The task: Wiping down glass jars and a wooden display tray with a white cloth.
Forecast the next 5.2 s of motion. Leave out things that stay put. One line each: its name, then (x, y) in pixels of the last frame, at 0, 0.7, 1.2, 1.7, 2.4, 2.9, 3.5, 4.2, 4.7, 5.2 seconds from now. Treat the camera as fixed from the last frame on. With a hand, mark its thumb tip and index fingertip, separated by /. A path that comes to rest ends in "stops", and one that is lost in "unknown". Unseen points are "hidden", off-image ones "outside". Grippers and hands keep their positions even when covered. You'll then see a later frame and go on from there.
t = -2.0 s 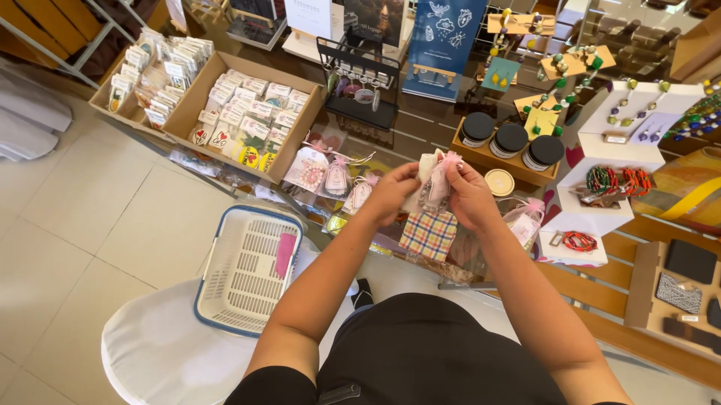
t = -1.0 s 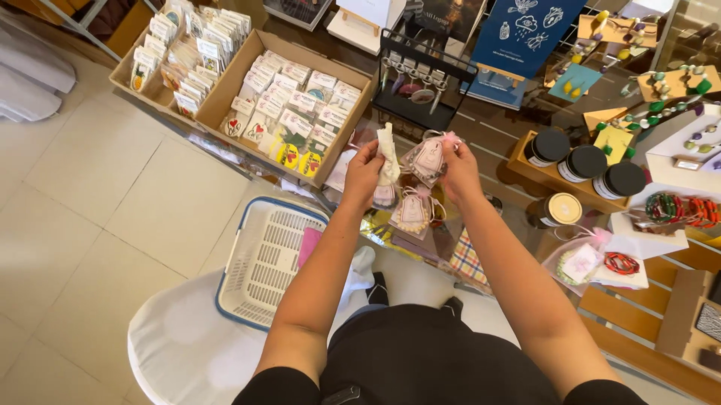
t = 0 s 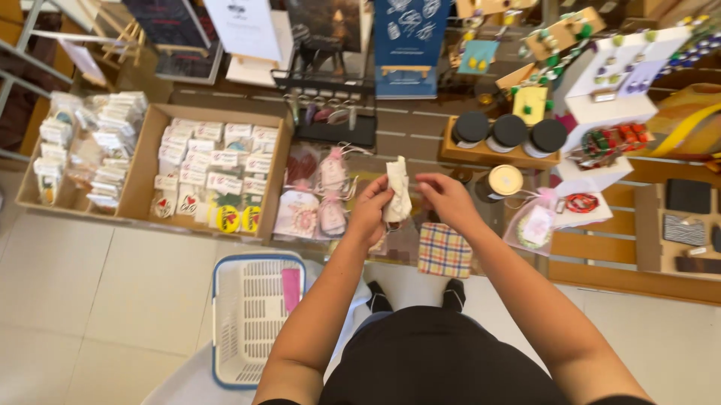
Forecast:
white cloth: (397, 190) (525, 219) (579, 215) (533, 200) (387, 222) (316, 221) (310, 220) (336, 221) (395, 246) (452, 238)
pink organza pouch with green bracelet: (535, 223) (533, 216) (563, 198) (524, 179) (410, 207) (396, 195) (374, 171) (371, 179) stops
plaid fabric pouch: (444, 250) (444, 250) (444, 250) (444, 250) (444, 250) (444, 250) (444, 250) (444, 250) (444, 250) (478, 247)
left hand: (393, 191)/(392, 175) (522, 219)/(517, 197) (554, 222)/(571, 204) (505, 213)/(523, 202) (388, 226)/(386, 205) (316, 220)/(312, 204) (308, 223)/(302, 208) (335, 225)/(333, 209) (393, 245)/(393, 227) (446, 239)/(446, 223)
right hand: (417, 190)/(412, 181) (538, 213)/(547, 210) (560, 206)/(555, 199) (530, 176)/(518, 172) (414, 194)/(408, 188) (409, 178)/(409, 178) (377, 159)/(380, 152) (392, 190)/(393, 175) (424, 249)/(425, 233) (478, 256)/(473, 231)

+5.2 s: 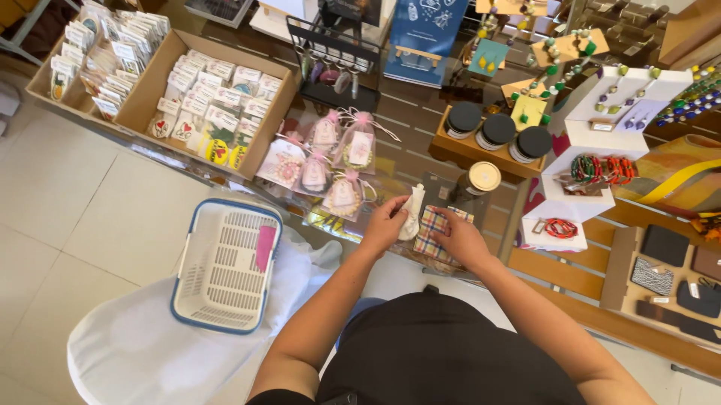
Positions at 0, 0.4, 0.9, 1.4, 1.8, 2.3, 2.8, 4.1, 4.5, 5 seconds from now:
white cloth: (412, 213) (437, 208) (455, 225) (446, 225) (439, 213) (443, 229) (453, 241) stops
plaid fabric pouch: (439, 233) (483, 250) (495, 254) (499, 248) (474, 249) (482, 235) (488, 179) (509, 172) (472, 182) (446, 170)
glass jar with gold lid: (483, 178) (483, 178) (483, 178) (483, 178) (483, 178) (483, 178) (483, 178) (495, 182) (499, 177) (497, 195)
left hand: (408, 213)/(412, 199) (445, 230)/(448, 212) (474, 218)/(473, 217) (465, 221)/(458, 224) (448, 231)/(447, 230) (440, 245)/(445, 247) (488, 206)/(497, 189) (481, 183)/(493, 173) (461, 181)/(461, 172) (432, 190)/(443, 179)
right hand: (434, 238)/(437, 214) (485, 253)/(483, 229) (488, 220)/(484, 207) (476, 206)/(474, 197) (467, 218)/(470, 212) (486, 223)/(494, 219) (498, 182)/(499, 183) (483, 194)/(501, 168) (485, 187)/(510, 165) (491, 211)/(515, 179)

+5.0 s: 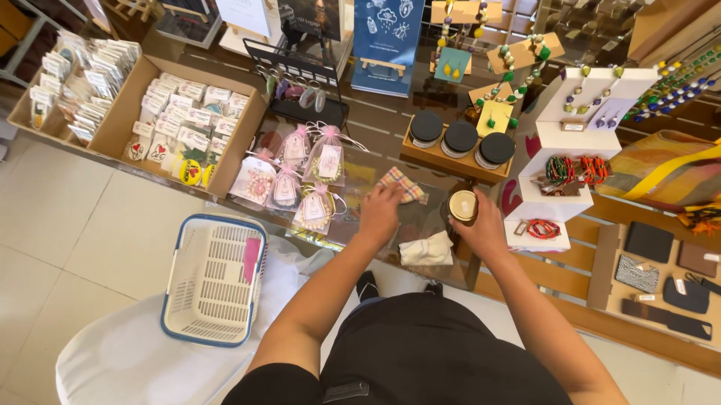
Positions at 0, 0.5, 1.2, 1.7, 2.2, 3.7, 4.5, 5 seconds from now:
plaid fabric pouch: (401, 187) (414, 180) (366, 157) (360, 129) (373, 131) (440, 184) (424, 197) (437, 199)
glass jar with gold lid: (462, 206) (459, 209) (459, 209) (459, 209) (459, 209) (461, 216) (463, 238) (463, 238)
left hand: (394, 205)/(405, 193) (414, 202)/(426, 195) (372, 189)/(371, 164) (368, 156)/(368, 136) (376, 159)/(377, 138) (429, 206)/(443, 189) (410, 211)/(422, 203) (426, 212)/(438, 205)
right hand: (452, 224)/(474, 191) (425, 206)/(424, 179) (377, 172)/(372, 154) (372, 137)/(374, 127) (362, 127)/(362, 120) (453, 233)/(467, 198) (486, 221)/(479, 211) (495, 200)/(490, 189)

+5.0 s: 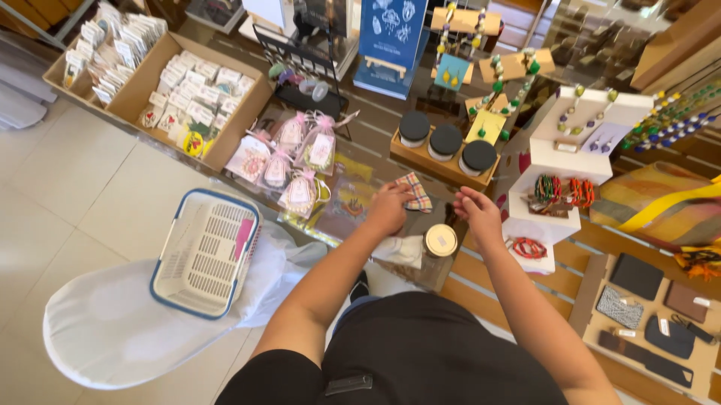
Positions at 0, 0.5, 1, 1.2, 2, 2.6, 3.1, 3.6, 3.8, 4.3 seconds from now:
white cloth: (400, 251) (400, 251) (400, 251) (400, 251) (399, 239) (397, 172) (362, 153) (358, 144) (356, 142) (386, 127)
plaid fabric pouch: (412, 194) (431, 186) (437, 183) (434, 184) (414, 195) stops
glass jar with black lid: (413, 128) (413, 128) (413, 128) (413, 128) (413, 128) (413, 128) (413, 128) (404, 124) (398, 121) (400, 150)
left hand: (400, 205)/(414, 201) (410, 168)/(419, 164) (421, 194)/(419, 194) (417, 201)/(413, 200) (381, 239)/(383, 227) (356, 154)/(363, 148) (343, 141)/(345, 122) (347, 137)/(344, 118) (346, 136)/(343, 116) (370, 137)/(379, 117)
right hand: (466, 200)/(464, 189) (481, 181)/(488, 175) (465, 190)/(469, 186) (457, 202)/(460, 198) (423, 199)/(426, 193) (390, 172)/(403, 167) (368, 151)/(372, 143) (382, 140)/(405, 107) (378, 131)/(398, 101) (378, 166)/(398, 124)

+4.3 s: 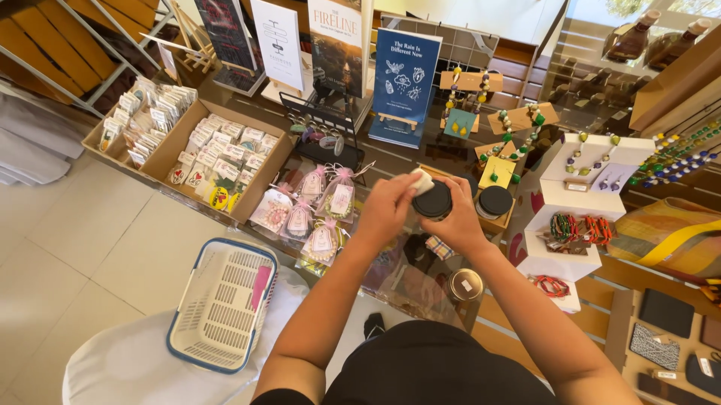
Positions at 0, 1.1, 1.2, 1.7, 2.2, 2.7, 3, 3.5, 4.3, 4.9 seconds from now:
white cloth: (421, 181) (449, 208) (441, 198) (431, 198) (428, 201) (429, 200) (429, 200) (426, 200) (425, 217) (409, 245)
glass jar with black lid: (431, 200) (450, 217) (444, 215) (453, 210) (456, 203) (459, 202) (461, 203) (460, 200) (446, 219) (425, 266)
left hand: (415, 193)/(422, 175) (449, 221)/(459, 212) (436, 208)/(446, 198) (430, 207)/(430, 188) (432, 210)/(424, 185) (432, 209)/(426, 184) (431, 205)/(426, 182) (427, 208)/(423, 184) (423, 207)/(421, 196) (399, 235)/(398, 231)
right hand: (418, 218)/(435, 178) (430, 233)/(443, 192) (428, 236)/(446, 194) (445, 216)/(447, 187) (448, 213)/(458, 184) (459, 206)/(460, 185) (479, 195)/(469, 183) (443, 209)/(458, 177) (439, 232)/(451, 197) (428, 284)/(412, 250)

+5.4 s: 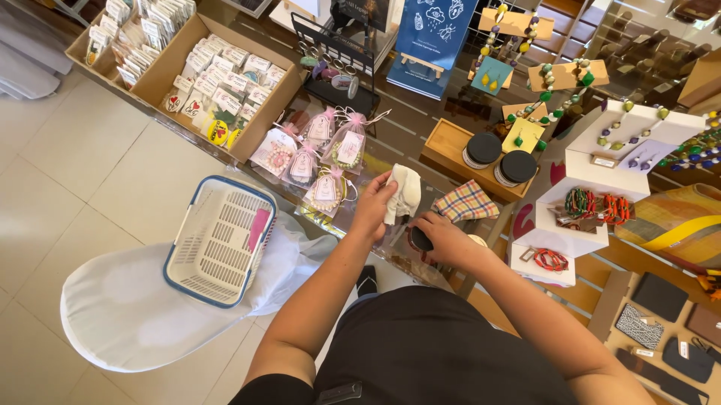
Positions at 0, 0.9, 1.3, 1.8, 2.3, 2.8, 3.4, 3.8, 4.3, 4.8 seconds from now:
white cloth: (403, 192) (417, 176) (436, 142) (483, 152) (476, 164) (430, 150) (427, 151) (413, 147) (400, 147) (387, 149)
glass jar with black lid: (482, 150) (487, 147) (478, 151) (485, 174) (478, 175) (453, 162) (451, 158) (434, 155) (416, 153) (393, 149)
left hand: (393, 182)/(390, 173) (413, 171)/(407, 153) (428, 156)/(432, 133) (472, 164)/(491, 158) (468, 178)/(483, 168) (429, 162)/(430, 139) (429, 160)/(427, 138) (416, 154)/(414, 133) (402, 151)/(400, 133) (391, 150)/(389, 132)
right hand: (432, 254)/(412, 228) (468, 162)/(495, 131) (456, 166)/(485, 127) (443, 177)/(471, 143) (446, 184)/(469, 144) (438, 177)/(450, 141) (450, 160)/(457, 138) (442, 152)/(446, 131) (429, 150)/(435, 135) (423, 155)/(428, 132)

